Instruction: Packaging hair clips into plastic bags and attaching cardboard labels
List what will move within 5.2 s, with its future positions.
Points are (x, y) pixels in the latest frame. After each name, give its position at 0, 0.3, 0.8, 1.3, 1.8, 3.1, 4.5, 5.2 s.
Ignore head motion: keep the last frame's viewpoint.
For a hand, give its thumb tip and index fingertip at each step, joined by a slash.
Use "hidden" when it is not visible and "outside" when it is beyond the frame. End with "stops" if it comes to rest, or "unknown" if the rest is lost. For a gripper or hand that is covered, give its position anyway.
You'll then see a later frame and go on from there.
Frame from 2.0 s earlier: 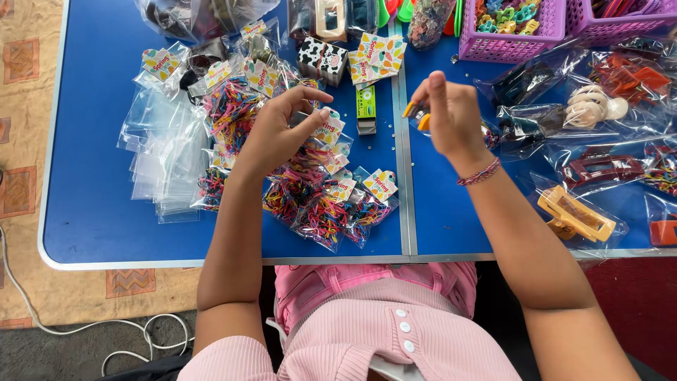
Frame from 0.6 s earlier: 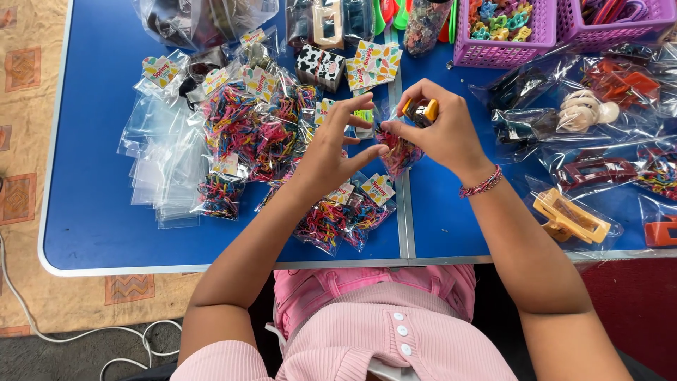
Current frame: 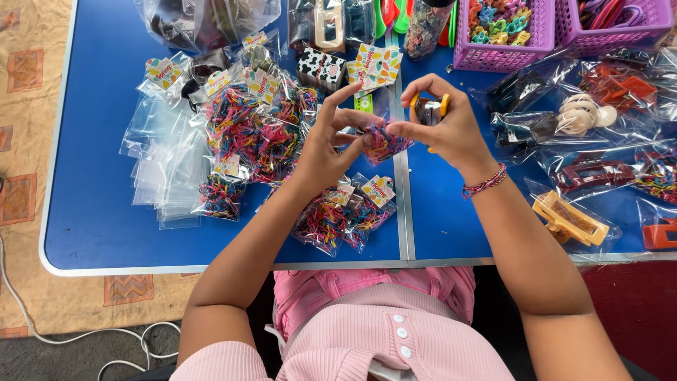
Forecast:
small yellow stapler: (428, 110) (429, 113) (426, 115) (422, 115) (425, 113) (424, 110) (450, 90) (419, 120)
clear bag of colorful hair elastics: (385, 142) (387, 149) (363, 154) (363, 150) (366, 152) stops
colorful Spring cardboard label: (379, 64) (379, 64) (379, 64) (379, 64) (379, 64) (379, 64) (384, 101) (365, 114)
left hand: (371, 138)/(358, 83) (375, 140)/(368, 90) (369, 129)/(368, 97) (367, 129)/(369, 115) (360, 126)/(368, 119) (365, 129)/(373, 115) (372, 136)/(375, 123) (368, 130)/(369, 120)
right hand: (390, 130)/(402, 100) (391, 128)/(395, 115) (392, 131)/(395, 121) (388, 132)/(392, 120) (392, 124)/(391, 116) (389, 127)/(390, 106) (408, 91)/(415, 79) (378, 125)/(384, 107)

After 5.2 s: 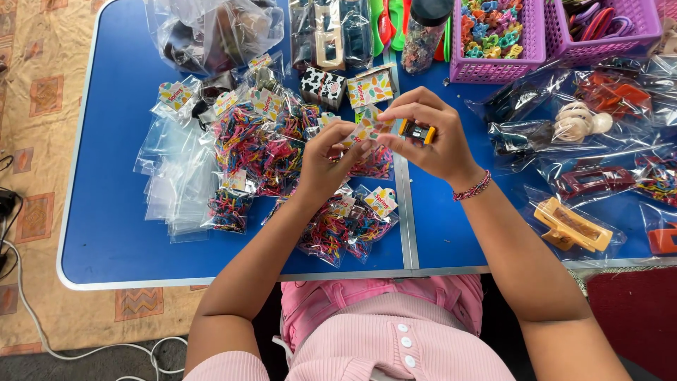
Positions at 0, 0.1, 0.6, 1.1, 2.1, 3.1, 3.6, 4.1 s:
small yellow stapler: (417, 131) (413, 134) (421, 129) (420, 134) (425, 125) (423, 129) (422, 129) (460, 108)
clear bag of colorful hair elastics: (370, 160) (367, 163) (361, 154) (360, 158) (360, 162) (360, 167) (358, 168) (369, 155)
colorful Spring cardboard label: (365, 127) (365, 128) (376, 131) (378, 140) (374, 135) (375, 141) (372, 142) (405, 100)
left hand: (368, 142)/(369, 132) (363, 141)/(363, 131) (366, 146)/(360, 110) (366, 146)/(367, 123) (365, 145)/(361, 131) (362, 144)/(366, 141) (357, 141)/(364, 138) (357, 138)/(374, 130)
right hand: (378, 137)/(382, 120) (373, 146)/(377, 117) (381, 138)/(382, 117) (389, 136)/(384, 132) (383, 132)/(388, 116) (384, 131)/(388, 132) (383, 136)/(385, 129) (418, 95)/(422, 86)

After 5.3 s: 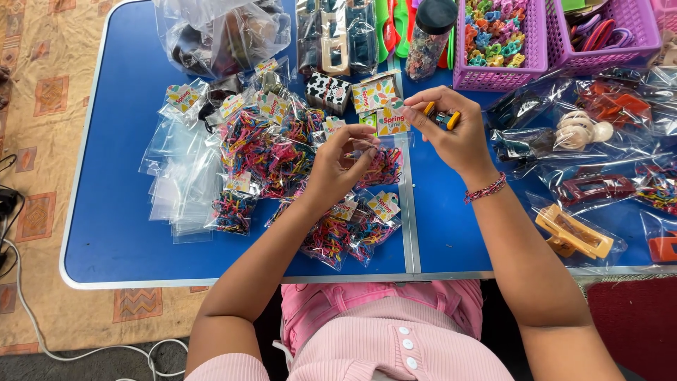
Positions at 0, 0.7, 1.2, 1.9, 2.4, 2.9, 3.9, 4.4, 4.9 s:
small yellow stapler: (442, 116) (426, 125) (449, 109) (447, 110) (450, 111) (436, 117) (427, 124) (436, 118) (424, 128)
colorful Spring cardboard label: (392, 120) (383, 129) (409, 99) (406, 99) (410, 97) (395, 108) (393, 126) (396, 108) (387, 124)
right hand: (405, 111)/(408, 105) (393, 131)/(395, 117) (413, 101)/(426, 92) (412, 103)/(424, 90) (414, 102)/(427, 86) (403, 116)/(404, 109) (390, 143)/(395, 120) (401, 118)/(403, 113) (393, 132)/(392, 115)

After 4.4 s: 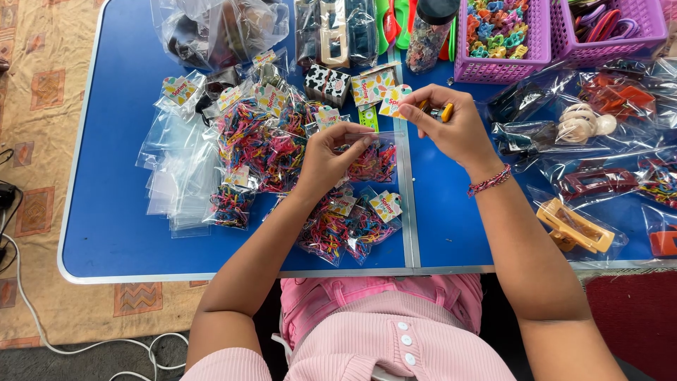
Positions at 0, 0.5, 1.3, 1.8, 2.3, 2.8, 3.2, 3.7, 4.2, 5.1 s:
small yellow stapler: (437, 111) (425, 121) (424, 123) (422, 125) (421, 127) (419, 129) (421, 128) (422, 126) (429, 122) (431, 119)
colorful Spring cardboard label: (396, 102) (387, 117) (384, 118) (386, 122) (385, 124) (383, 129) stops
right hand: (401, 111)/(404, 107) (393, 126)/(392, 109) (390, 127)/(390, 120) (392, 131)/(389, 126) (393, 133)/(389, 126) (391, 137)/(389, 130) (391, 136)/(393, 130) (391, 143)/(400, 115) (397, 138)/(397, 128) (399, 134)/(399, 124)

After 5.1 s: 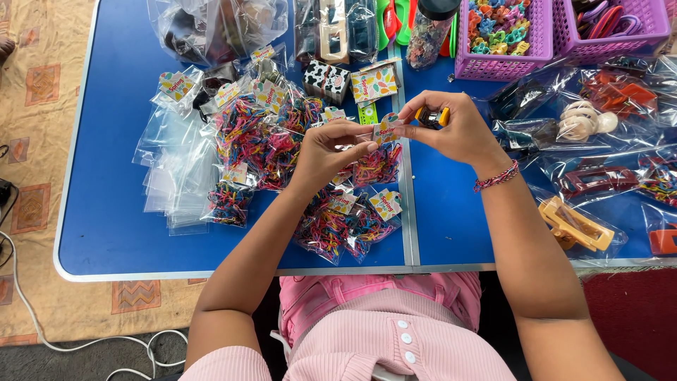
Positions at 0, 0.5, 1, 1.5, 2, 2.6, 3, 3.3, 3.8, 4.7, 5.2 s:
small yellow stapler: (432, 116) (431, 117) (430, 118) (431, 117) (416, 142) hidden hidden hidden hidden (427, 143) (434, 129)
clear bag of colorful hair elastics: (377, 162) (375, 162) (375, 162) (373, 164) (377, 177) (380, 185) (385, 185) (384, 186) (386, 185) (376, 156) (382, 148)
colorful Spring cardboard label: (387, 129) (386, 129) (383, 128) (381, 130) (392, 144) (391, 152) (390, 154) (387, 155) (388, 152) (376, 119) (381, 114)
left hand: (374, 147)/(372, 125) (369, 141)/(369, 124) (368, 139)/(367, 122) (370, 142)/(368, 125) (382, 151)/(380, 132) (385, 158)/(386, 138) (387, 160)/(388, 138) (387, 159)/(386, 137) (390, 159)/(387, 139) (360, 129)/(364, 122) (360, 121)/(365, 118)
right hand: (399, 131)/(400, 121) (400, 132)/(400, 121) (398, 132)/(398, 121) (395, 132)/(397, 120) (416, 103)/(378, 119) (391, 125)/(361, 98) (390, 121)/(385, 151) (388, 118)/(399, 155) (387, 113)/(404, 152) (402, 104)/(393, 103) (399, 120)/(398, 110)

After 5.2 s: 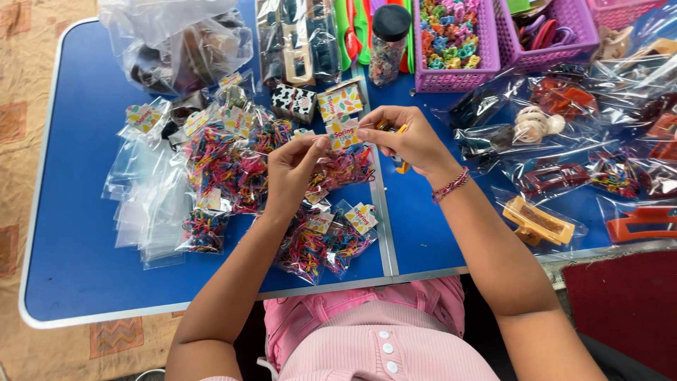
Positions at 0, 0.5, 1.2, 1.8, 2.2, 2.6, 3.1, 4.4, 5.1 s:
small yellow stapler: (396, 143) (402, 137) (398, 144) (376, 184) (385, 130) (382, 128) (450, 102) (431, 104) (418, 142)
clear bag of colorful hair elastics: (347, 165) (355, 146) (327, 130) (292, 195) (314, 201) stops
colorful Spring cardboard label: (344, 132) (356, 113) (326, 89) (276, 162) (294, 176) stops
black hair clip in clear bag: (477, 109) (477, 109) (477, 109) (477, 109) (477, 109) (477, 109) hidden (381, 146) (363, 170)
left hand: (325, 140)/(330, 137) (347, 163)/(335, 144) (290, 134)/(280, 112) (227, 150)/(230, 146) (241, 147)/(248, 145) (250, 149)/(254, 148) (261, 148)/(261, 152) (323, 153)/(325, 138) (350, 181)/(342, 135)
right hand: (362, 137)/(361, 127) (369, 122)/(369, 114) (363, 133)/(362, 126) (331, 183)/(322, 170) (351, 126)/(365, 109) (353, 122)/(360, 112) (424, 112)/(472, 68) (406, 110)/(404, 86) (370, 150)/(370, 139)

